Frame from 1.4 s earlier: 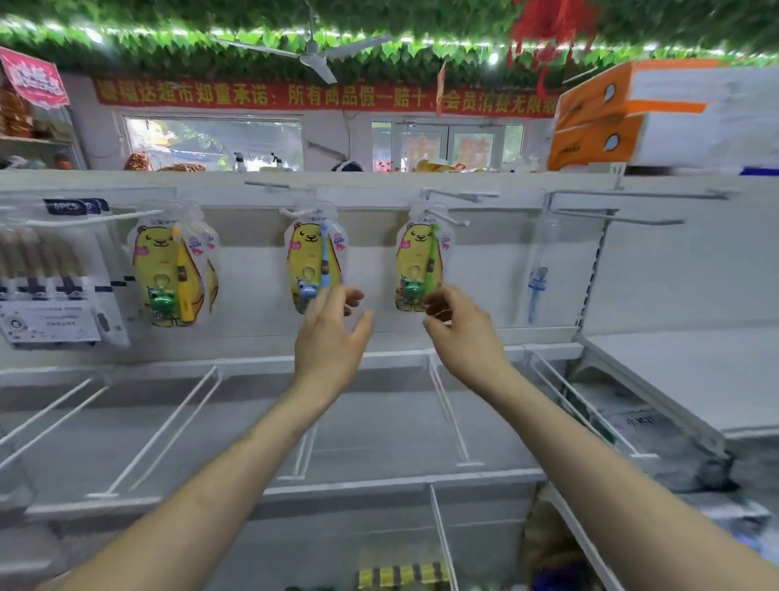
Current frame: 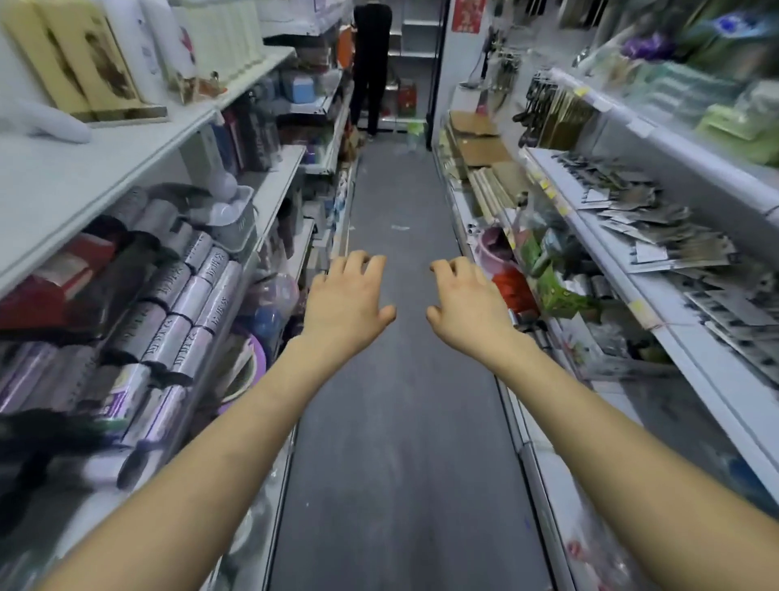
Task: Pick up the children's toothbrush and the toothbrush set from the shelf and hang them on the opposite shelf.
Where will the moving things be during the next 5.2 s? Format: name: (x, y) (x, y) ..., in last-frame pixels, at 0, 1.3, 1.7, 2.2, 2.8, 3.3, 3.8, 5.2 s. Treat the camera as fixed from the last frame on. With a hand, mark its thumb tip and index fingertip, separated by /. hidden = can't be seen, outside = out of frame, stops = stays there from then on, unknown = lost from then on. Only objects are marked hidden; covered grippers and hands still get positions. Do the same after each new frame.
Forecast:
yellow bear pack with blue children's toothbrush: hidden (571, 156) (571, 156) (571, 156) (571, 156) (571, 156) (567, 152) (558, 147)
yellow bear pack with blue children's toothbrush: hidden (586, 160) (586, 160) (586, 160) (586, 160) (586, 160) (586, 160) (571, 152)
left hand: (392, 306)/(377, 264) (428, 140)/(429, 126) (459, 125)/(463, 113) (503, 121)/(505, 118) (540, 138)/(546, 135) (567, 151)/(567, 150) (561, 156)/(561, 151) (550, 147)/(552, 147)
right hand: (434, 308)/(440, 276) (448, 149)/(456, 139) (478, 132)/(488, 125) (516, 135)/(528, 130) (542, 147)/(557, 145) (552, 156)/(565, 156) (557, 157)/(573, 154) (554, 152)/(568, 152)

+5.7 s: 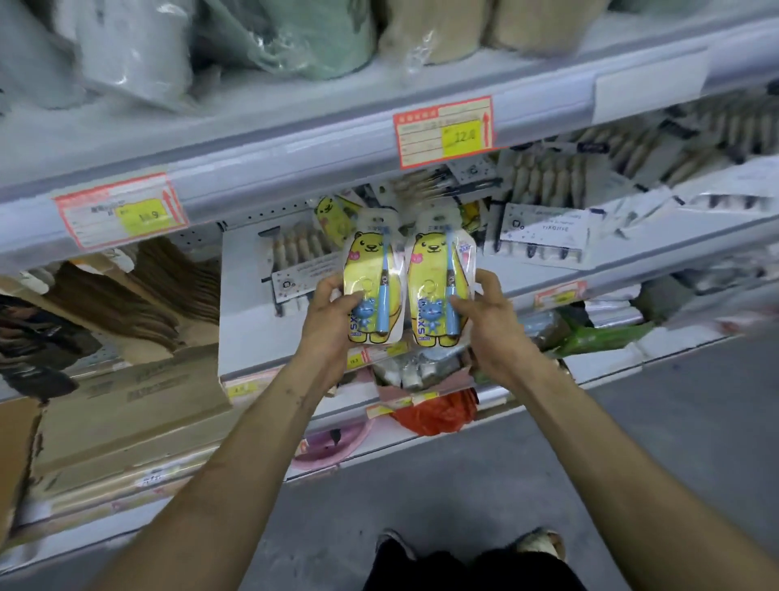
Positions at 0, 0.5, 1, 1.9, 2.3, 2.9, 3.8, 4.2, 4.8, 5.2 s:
yellow bear pack with blue children's toothbrush: (372, 278) (720, 253) outside outside outside hidden hidden hidden hidden hidden
yellow bear pack with blue children's toothbrush: (439, 278) outside outside outside hidden hidden hidden hidden hidden hidden
left hand: (359, 297)/(357, 282) (707, 266)/(707, 252) outside outside outside unknown
right hand: (456, 301)/(456, 281) outside outside outside unknown

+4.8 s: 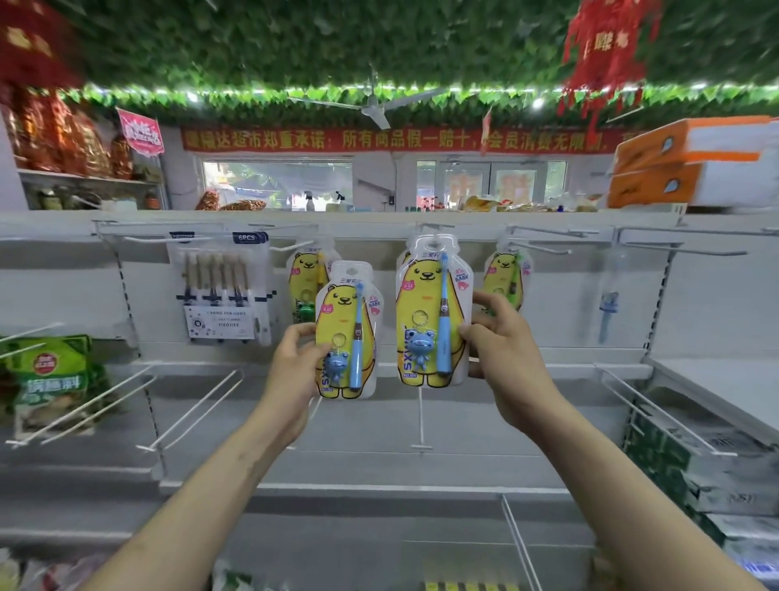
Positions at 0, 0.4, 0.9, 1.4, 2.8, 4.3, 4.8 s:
yellow bear pack with blue children's toothbrush: (348, 333) (323, 329) (329, 335) (420, 321) (429, 302) (433, 288) hidden
yellow bear pack with blue children's toothbrush: (432, 313) (423, 292) (418, 287) hidden hidden hidden hidden
left hand: (329, 344)/(325, 332) (304, 341)/(303, 327) (310, 351)/(306, 337) (392, 325)/(393, 320) (396, 304)/(402, 306) (572, 384)/(559, 345) outside
right hand: (469, 325)/(459, 298) (446, 312)/(438, 299) (453, 330)/(451, 330) (465, 310)/(457, 310) (463, 290)/(457, 297) (615, 384)/(616, 357) outside

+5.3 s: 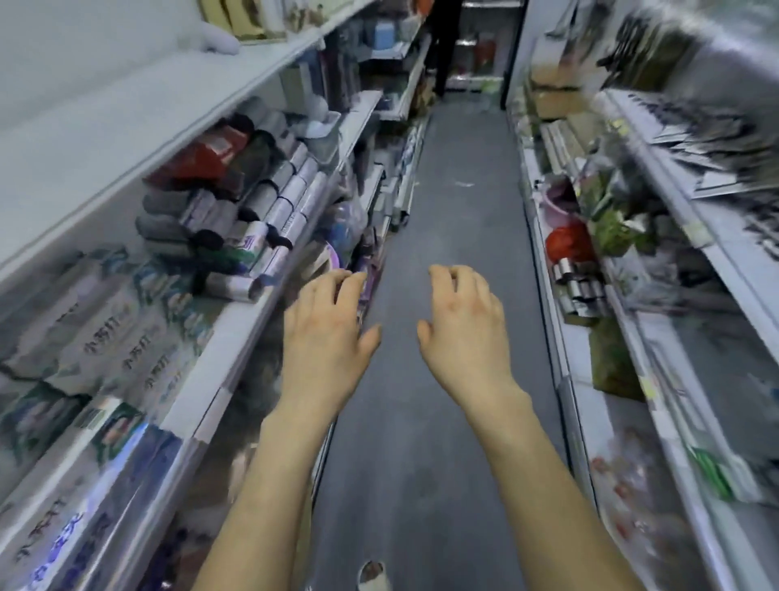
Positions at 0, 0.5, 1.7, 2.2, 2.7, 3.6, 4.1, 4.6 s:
left hand: (376, 333)/(359, 279) (472, 217)/(469, 181) (522, 80)/(522, 63) (568, 65)/(574, 52) (595, 68)/(605, 62) (643, 97)/(647, 95) (641, 94)/(649, 89) (637, 90)/(643, 87)
right hand: (428, 326)/(434, 282) (494, 228)/(505, 192) (543, 83)/(555, 65) (586, 75)/(600, 63) (609, 79)/(628, 72) (667, 101)/(689, 99) (660, 107)/(677, 101) (666, 97)/(669, 97)

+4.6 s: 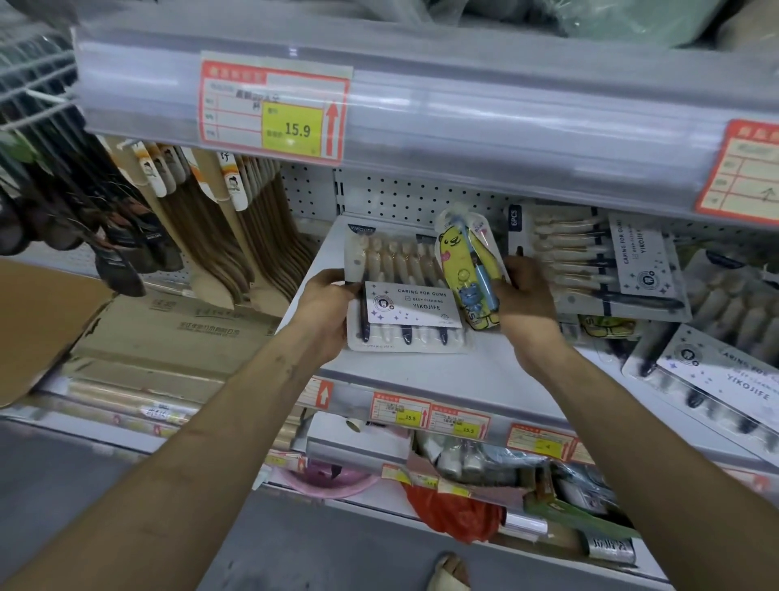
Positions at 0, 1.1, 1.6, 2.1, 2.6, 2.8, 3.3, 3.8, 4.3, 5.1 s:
yellow bear pack with blue children's toothbrush: (471, 268) outside hidden hidden hidden hidden hidden hidden hidden hidden
white six-piece toothbrush set: (404, 292) outside hidden hidden hidden hidden hidden hidden hidden hidden
left hand: (357, 295)/(358, 278) (696, 511)/(725, 496) unknown
right hand: (489, 280)/(483, 271) outside unknown

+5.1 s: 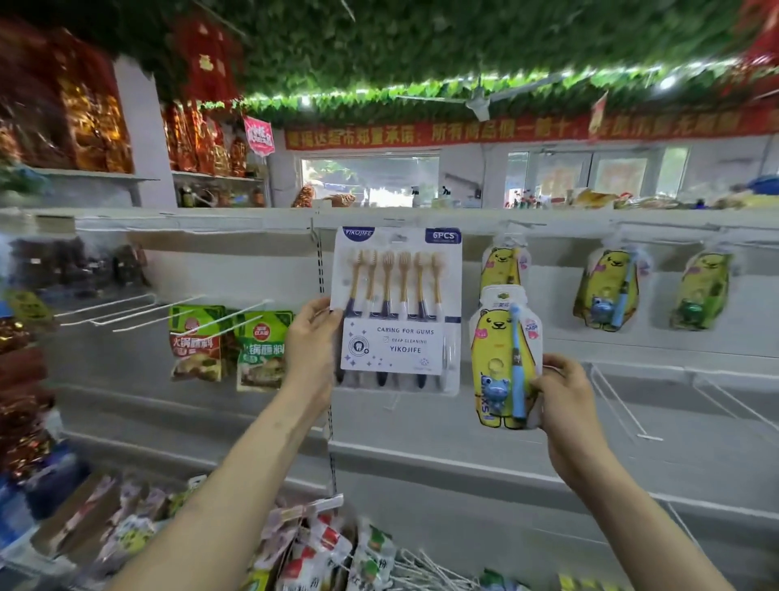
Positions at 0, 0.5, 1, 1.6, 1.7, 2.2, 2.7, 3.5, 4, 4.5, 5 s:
yellow bear pack with blue children's toothbrush: (506, 359) (509, 345) (495, 332) (514, 341) (510, 340) (502, 340) (582, 361) (720, 311) (722, 314) (686, 304) (634, 283)
white six-piece toothbrush set: (396, 311) (399, 300) (404, 294) (413, 282) stops
left hand: (346, 312)/(340, 300) (351, 302)/(349, 291) (366, 296)/(359, 287) (382, 285)/(376, 276) (383, 285)/(376, 277) (397, 307)/(405, 302) (549, 359)/(559, 357) (662, 305)/(673, 310) (656, 308)/(664, 310) (631, 304)/(639, 309) (600, 285)/(606, 297)
right hand: (537, 381)/(533, 358) (541, 367)/(536, 345) (527, 348)/(523, 330) (545, 360)/(541, 341) (540, 359)/(537, 341) (534, 361)/(528, 342) (617, 390)/(616, 370) (752, 317)/(740, 321) (748, 314)/(739, 319) (709, 309)/(704, 315) (654, 292)/(647, 301)

